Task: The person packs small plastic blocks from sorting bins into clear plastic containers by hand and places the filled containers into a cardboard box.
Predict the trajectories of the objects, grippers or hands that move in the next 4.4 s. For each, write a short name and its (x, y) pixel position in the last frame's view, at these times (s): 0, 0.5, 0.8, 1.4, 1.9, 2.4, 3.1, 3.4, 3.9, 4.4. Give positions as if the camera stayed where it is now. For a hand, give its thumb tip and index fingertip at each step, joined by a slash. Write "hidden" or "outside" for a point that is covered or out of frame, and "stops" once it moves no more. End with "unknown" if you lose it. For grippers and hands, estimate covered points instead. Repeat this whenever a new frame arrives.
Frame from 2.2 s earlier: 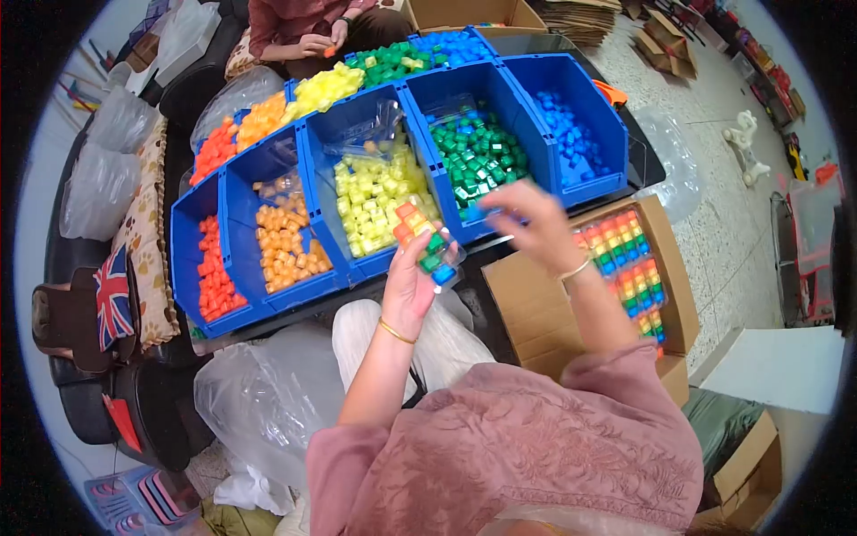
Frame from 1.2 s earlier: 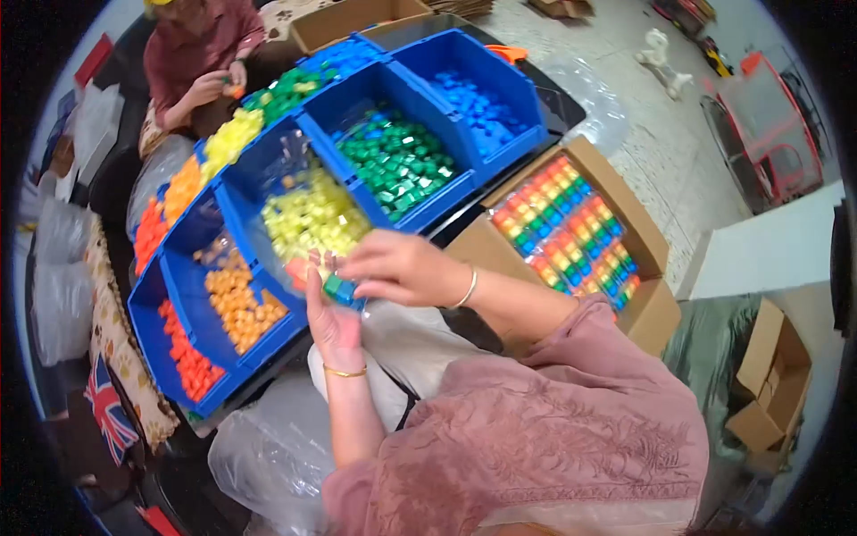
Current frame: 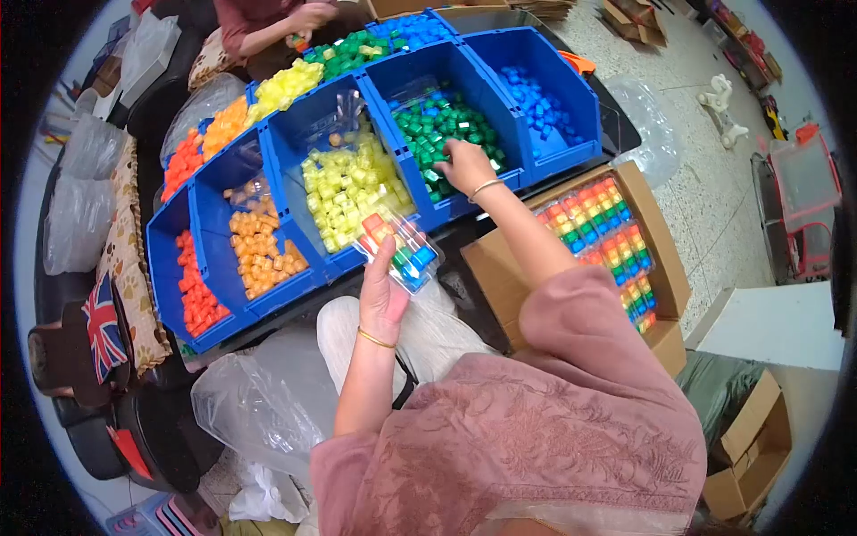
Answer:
clear plastic container of colored blocks: (398, 249) (366, 264) (340, 283) (277, 325) (258, 330) (258, 339) (243, 348) (245, 369) (231, 381) (235, 376)
left hand: (389, 239)/(397, 222) (357, 249)/(369, 234) (330, 272)/(342, 250) (268, 315)/(277, 296) (251, 325)/(257, 304) (251, 336)/(259, 313) (237, 345)/(243, 323) (235, 366)/(238, 344) (223, 387)/(227, 360) (225, 376)/(229, 352)
right hand: (439, 165)/(447, 157) (382, 240)/(375, 235) (379, 193)/(380, 195) (274, 320)/(267, 318) (253, 318)/(246, 310) (255, 327)/(249, 329) (227, 324)/(220, 316) (223, 362)/(221, 361) (198, 330)/(195, 326) (187, 334)/(191, 332)

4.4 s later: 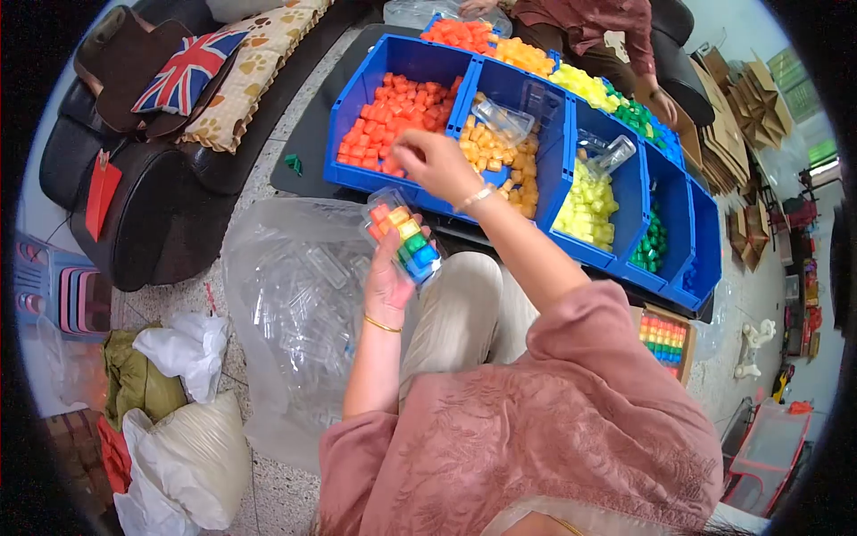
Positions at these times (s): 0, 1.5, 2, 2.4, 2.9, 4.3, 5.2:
clear plastic container of colored blocks: (402, 239) (625, 435) (617, 425) (626, 428) hidden hidden hidden
clear plastic container of colored blocks: hidden hidden hidden hidden hidden (635, 273) (598, 262)
left hand: (391, 229)/(404, 212) (728, 510)/(739, 496) (735, 514)/(740, 506) (705, 502)/(714, 494) (718, 373)/(724, 367) (645, 251)/(643, 248) (602, 235)/(601, 234)
right hand: (398, 154)/(396, 156) (622, 449)/(621, 439) (607, 435)/(616, 423) (645, 409)/(645, 403) (654, 184)/(665, 184) (645, 299)/(651, 290) (617, 272)/(619, 257)

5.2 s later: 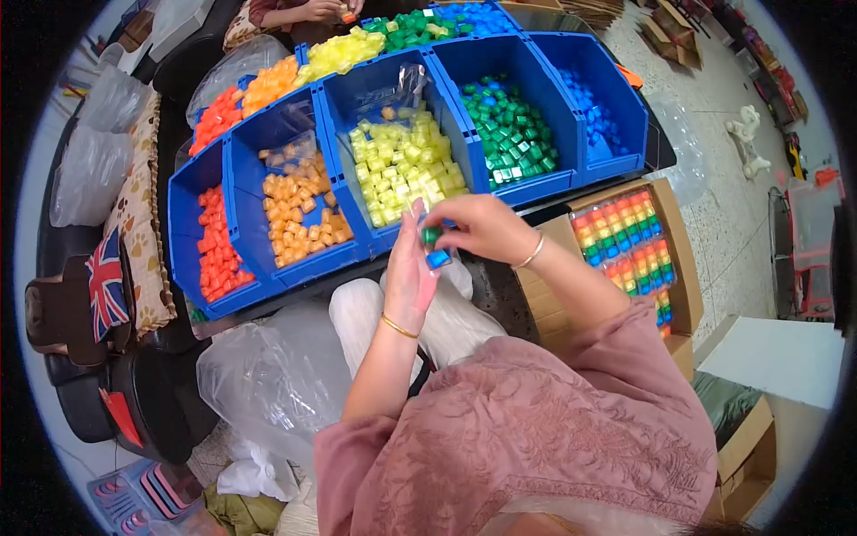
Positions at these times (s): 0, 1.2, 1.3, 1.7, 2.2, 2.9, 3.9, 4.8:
clear plastic container of colored blocks: (430, 237) (299, 299) (291, 302) (267, 322) (250, 339) (260, 317) (249, 329) (251, 332)
left hand: (404, 216)/(423, 200) (281, 292)/(285, 270) (275, 297)/(281, 274) (249, 314)/(259, 298) (233, 335)/(238, 317) (237, 310)/(239, 290) (245, 321)/(240, 303) (251, 328)/(244, 308)
right hand: (442, 246)/(435, 226) (305, 204)/(303, 201) (306, 206)/(304, 202) (243, 310)/(238, 303) (226, 274)/(226, 271) (293, 163)/(288, 151) (269, 325)/(272, 320) (275, 336)/(276, 329)

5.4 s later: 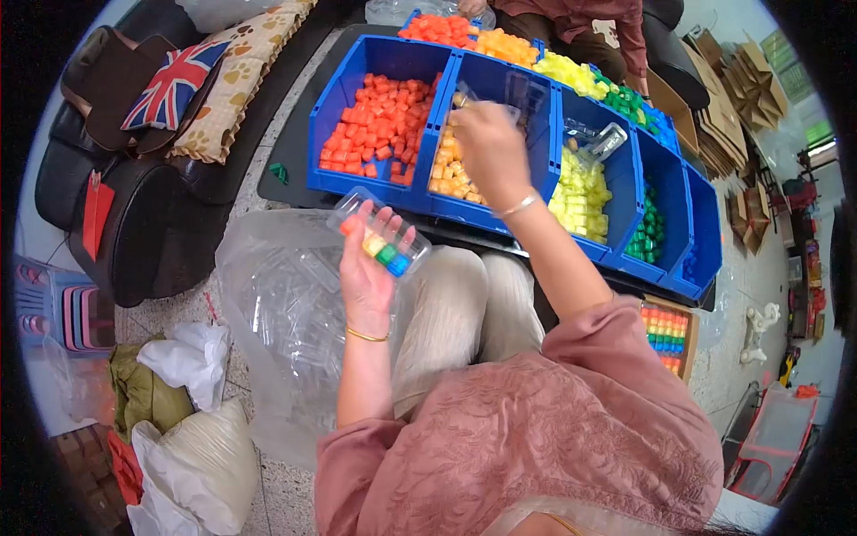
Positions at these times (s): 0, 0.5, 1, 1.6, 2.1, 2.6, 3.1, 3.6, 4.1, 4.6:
clear plastic container of colored blocks: (379, 237) (373, 242) (426, 237) (481, 242) (538, 251) (579, 253) (594, 252) (610, 246) (602, 244) (590, 233)
small red block: hidden hidden (425, 210) (482, 208) (538, 217) (586, 226) (597, 220) (615, 221) (602, 212) (588, 202)
left hand: (358, 224)/(370, 205) (351, 228)/(370, 214) (413, 220)/(432, 213) (468, 219)/(488, 214) (527, 228)/(541, 224) (580, 232)/(588, 232) (597, 238)/(597, 233) (617, 236)/(617, 231) (606, 234)/(603, 226) (596, 224)/(595, 218)
right hand: (457, 133)/(458, 123) (376, 161)/(372, 155) (483, 172)/(477, 167) (507, 235)/(508, 226) (602, 197)/(602, 196) (601, 261)/(603, 254) (654, 215)/(656, 209) (631, 266)/(631, 256) (637, 184)/(634, 179) (649, 232)/(654, 216)

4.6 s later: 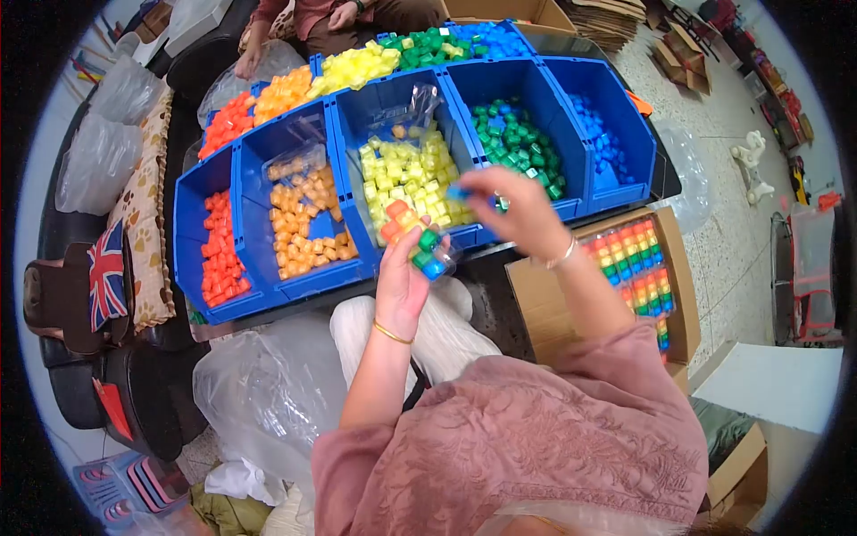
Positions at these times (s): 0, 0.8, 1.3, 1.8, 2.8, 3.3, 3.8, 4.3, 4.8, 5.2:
clear plastic container of colored blocks: (418, 240) (381, 264) (422, 261) (436, 257) (436, 262) (408, 266) (366, 273) (347, 283) (307, 315) (285, 324)
small blue block: (457, 193) (406, 280) hidden hidden hidden hidden hidden hidden hidden hidden
small red block: (396, 210) (356, 240) hidden hidden hidden hidden hidden hidden hidden hidden
left hand: (416, 229)/(420, 217) (376, 251)/(379, 235) (401, 249)/(416, 222) (420, 247)/(436, 228) (427, 247)/(440, 236) (398, 253)/(410, 239) (354, 268)/(373, 255) (336, 280)/(353, 263) (284, 318)/(302, 286) (271, 323)/(280, 299)
right hand: (475, 202)/(465, 182) (403, 169)/(392, 158) (508, 220)/(507, 215) (604, 158)/(606, 155) (498, 167)/(501, 155) (425, 245)/(414, 235) (395, 189)/(388, 176) (386, 180)/(383, 167) (318, 237)/(318, 237) (276, 252)/(277, 251)

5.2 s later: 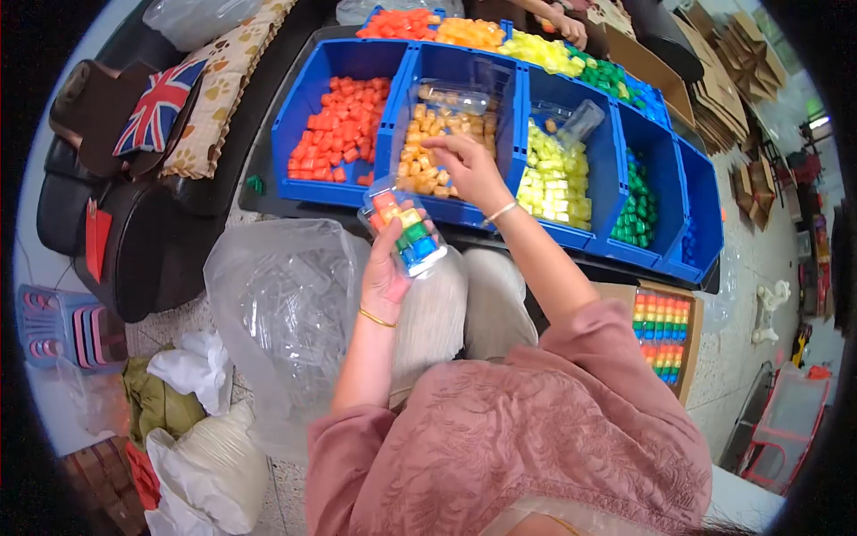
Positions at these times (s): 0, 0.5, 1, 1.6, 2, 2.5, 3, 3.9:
clear plastic container of colored blocks: (404, 229) (349, 260) (318, 258) (336, 250) (379, 244) (574, 280) (670, 407) (620, 405)
left hand: (394, 220)/(407, 203) (333, 251)/(341, 232) (306, 258)/(321, 231) (324, 246)/(339, 227) (369, 238)/(386, 220) (567, 265)/(568, 238) (640, 415)/(650, 398) (596, 427)/(619, 411)
right hand: (435, 157)/(432, 157) (332, 236)/(326, 232) (340, 163)/(340, 160) (323, 163)/(323, 154) (372, 210)/(352, 196) (589, 310)/(590, 296) (666, 426)/(664, 409) (619, 420)/(632, 404)

